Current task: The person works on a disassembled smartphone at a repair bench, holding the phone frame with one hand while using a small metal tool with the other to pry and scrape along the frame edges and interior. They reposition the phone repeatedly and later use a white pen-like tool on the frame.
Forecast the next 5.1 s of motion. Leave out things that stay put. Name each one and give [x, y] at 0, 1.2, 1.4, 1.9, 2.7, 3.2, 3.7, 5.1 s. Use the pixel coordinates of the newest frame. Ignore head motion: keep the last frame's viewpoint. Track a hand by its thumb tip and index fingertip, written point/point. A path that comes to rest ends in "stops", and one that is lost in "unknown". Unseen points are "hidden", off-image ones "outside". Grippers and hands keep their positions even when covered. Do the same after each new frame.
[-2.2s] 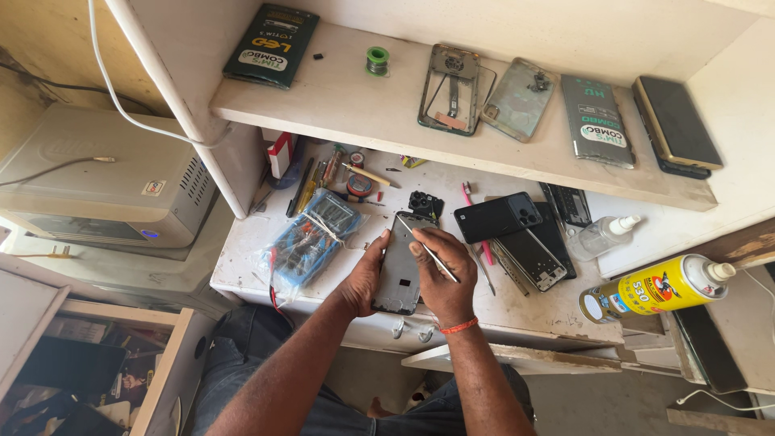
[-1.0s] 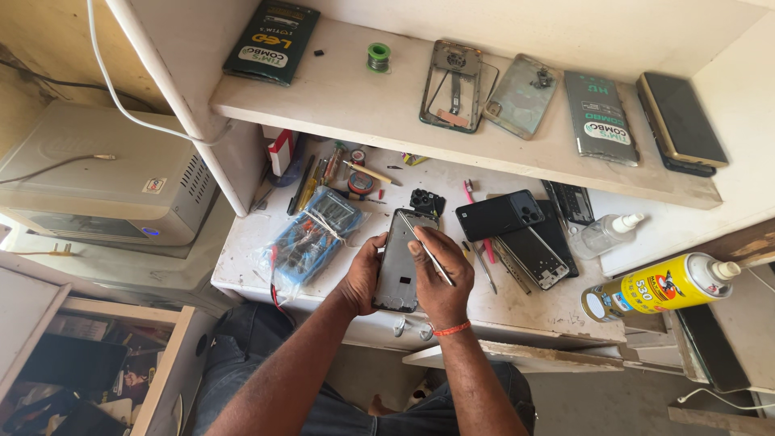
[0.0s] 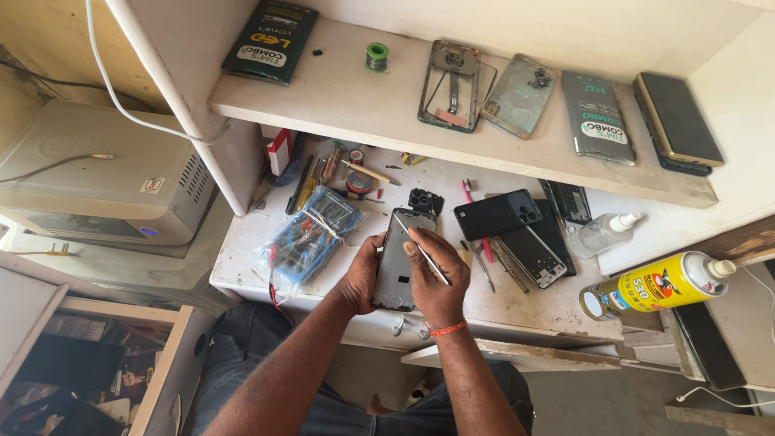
slim metal scraping tool: [424, 252] [427, 252] [427, 252] [423, 257] [414, 276] [418, 266] [418, 268] [408, 289]
right hand: [405, 246]/[411, 232] [409, 247]/[415, 231] [409, 246]/[415, 230] [406, 252]/[411, 237] [397, 271]/[402, 257] [401, 264]/[407, 247] [401, 265]/[406, 248] [391, 281]/[395, 268]

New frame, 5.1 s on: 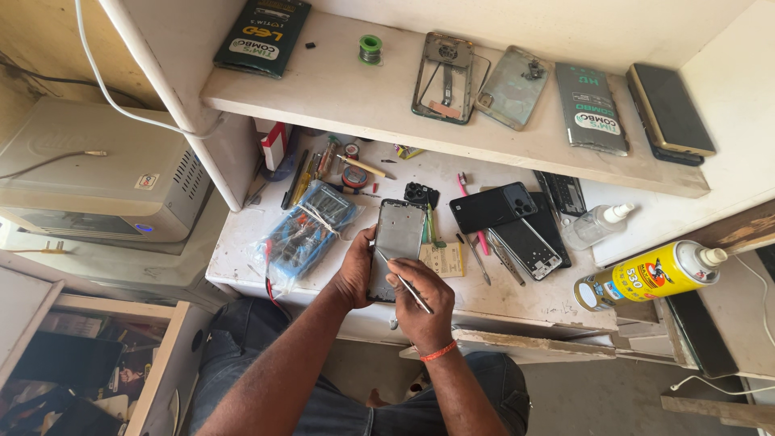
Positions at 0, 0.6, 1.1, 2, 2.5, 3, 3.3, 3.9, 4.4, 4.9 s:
slim metal scraping tool: [406, 283] [401, 296] [403, 288] [395, 297] [393, 306] [392, 312] [396, 311] [397, 313] [398, 313] [404, 310]
left hand: [375, 226]/[409, 243] [371, 224]/[414, 240] [364, 218]/[410, 233] stops
right hand: [388, 276]/[392, 263] [385, 289]/[387, 275] [385, 281]/[388, 268] [379, 291]/[382, 277] [376, 300]/[378, 287] [376, 307]/[376, 295] [379, 305]/[381, 294] [379, 308]/[381, 297] [382, 310]/[383, 300] [388, 308]/[388, 300]

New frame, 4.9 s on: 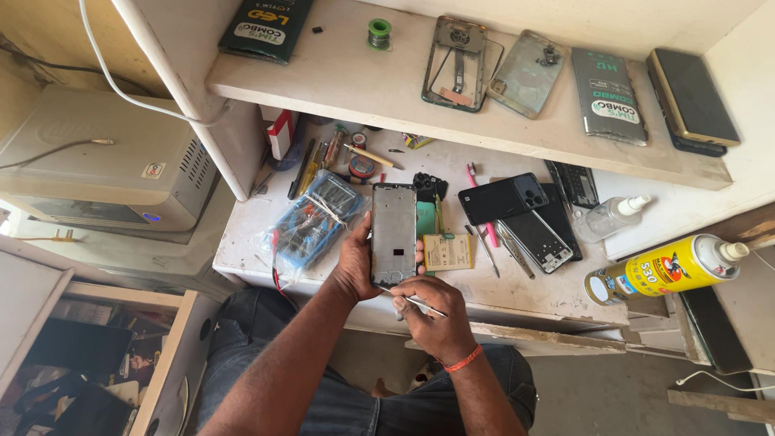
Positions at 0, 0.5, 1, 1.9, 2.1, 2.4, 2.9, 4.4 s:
slim metal scraping tool: [412, 302] [437, 300] [448, 300] [447, 307] [446, 302] [447, 298] [450, 292] [456, 284]
right hand: [396, 299]/[396, 291] [420, 297]/[420, 288] [432, 294]/[432, 286] [429, 297]/[431, 288] [433, 295]/[435, 285] [434, 291]/[435, 283] [434, 284]/[437, 276] [440, 278]/[441, 271]

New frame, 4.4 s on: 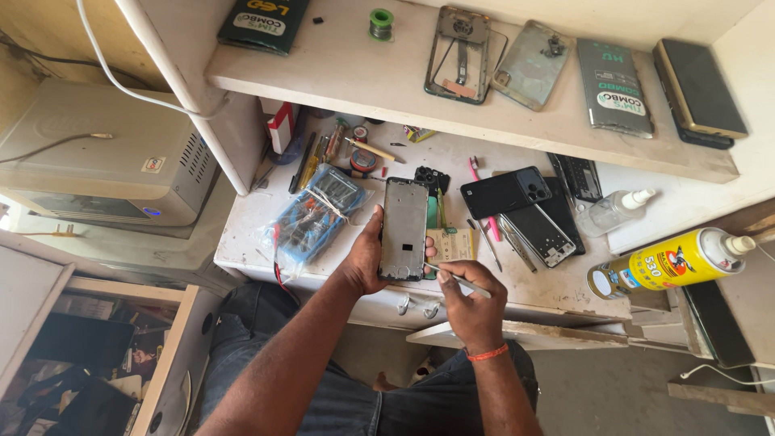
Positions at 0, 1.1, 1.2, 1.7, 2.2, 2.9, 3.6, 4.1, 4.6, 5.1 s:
slim metal scraping tool: [458, 279] [451, 288] [453, 288] [453, 288] [447, 316] [452, 298] [446, 300] [438, 306] [450, 296] [446, 289]
right hand: [441, 272]/[442, 265] [437, 281]/[438, 277] [437, 281]/[438, 276] [437, 280]/[437, 274] [430, 303]/[431, 303] [435, 287]/[440, 279] [432, 291]/[434, 286] [424, 294]/[426, 289] [435, 286]/[433, 282] [433, 282]/[428, 280]

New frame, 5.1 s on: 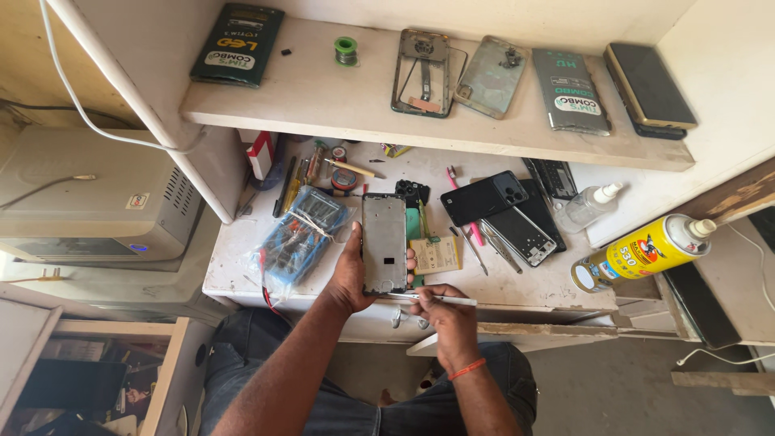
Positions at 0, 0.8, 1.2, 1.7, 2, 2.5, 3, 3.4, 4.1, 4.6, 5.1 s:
slim metal scraping tool: [437, 299] [437, 303] [419, 302] [441, 301] [416, 301] [441, 306] [409, 308] [397, 316] [382, 330] [383, 330] [436, 331]
left hand: [353, 220]/[406, 239] [349, 222]/[403, 238] [352, 221]/[405, 243] [354, 222]/[407, 241] [352, 223]/[404, 244] [353, 224]/[405, 244] [346, 225]/[398, 248] [342, 227]/[392, 241] [342, 222]/[397, 232] [348, 221]/[395, 226] [354, 210]/[402, 218]
right hand: [424, 293]/[419, 292] [423, 298]/[418, 295] [403, 299]/[399, 296] [431, 298]/[426, 294] [403, 299]/[399, 296] [430, 301]/[424, 298] [400, 302]/[394, 302] [383, 312]/[381, 305] [379, 338]/[380, 312] [381, 335]/[380, 310] [424, 318]/[427, 306]

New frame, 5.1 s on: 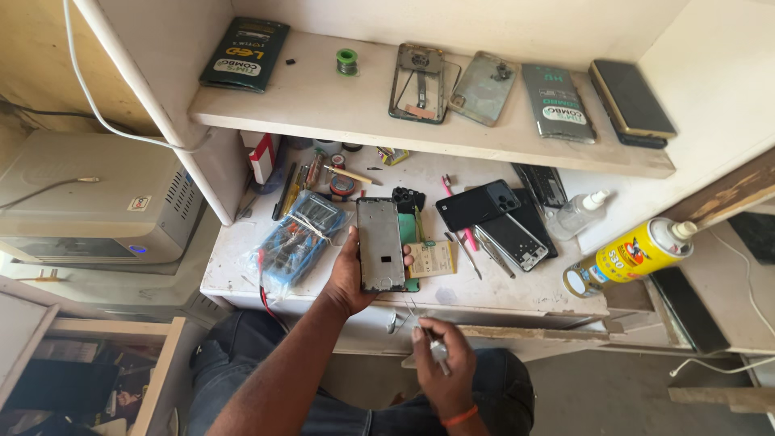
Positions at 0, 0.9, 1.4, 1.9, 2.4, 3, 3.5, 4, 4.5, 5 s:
gray smartphone frame: [380, 245] [391, 251] [392, 256] [397, 259] [398, 259] [405, 263] stops
slim metal scraping tool: [431, 344] [436, 323] [433, 321] [435, 315] [435, 307] [450, 260] [450, 259] [440, 293] [449, 278] [449, 271]
left hand: [351, 223]/[398, 232] [365, 231]/[411, 239] [365, 234]/[413, 248] [374, 238]/[416, 248] [374, 240]/[416, 250] [385, 239]/[421, 254] stops
right hand: [419, 330]/[422, 319] [427, 315]/[431, 301] [425, 315]/[430, 303] [428, 309]/[434, 296] [429, 302]/[434, 290] [443, 258]/[449, 246] [442, 259]/[448, 247] [436, 288]/[439, 276] [442, 270]/[443, 254] [440, 266]/[440, 250]

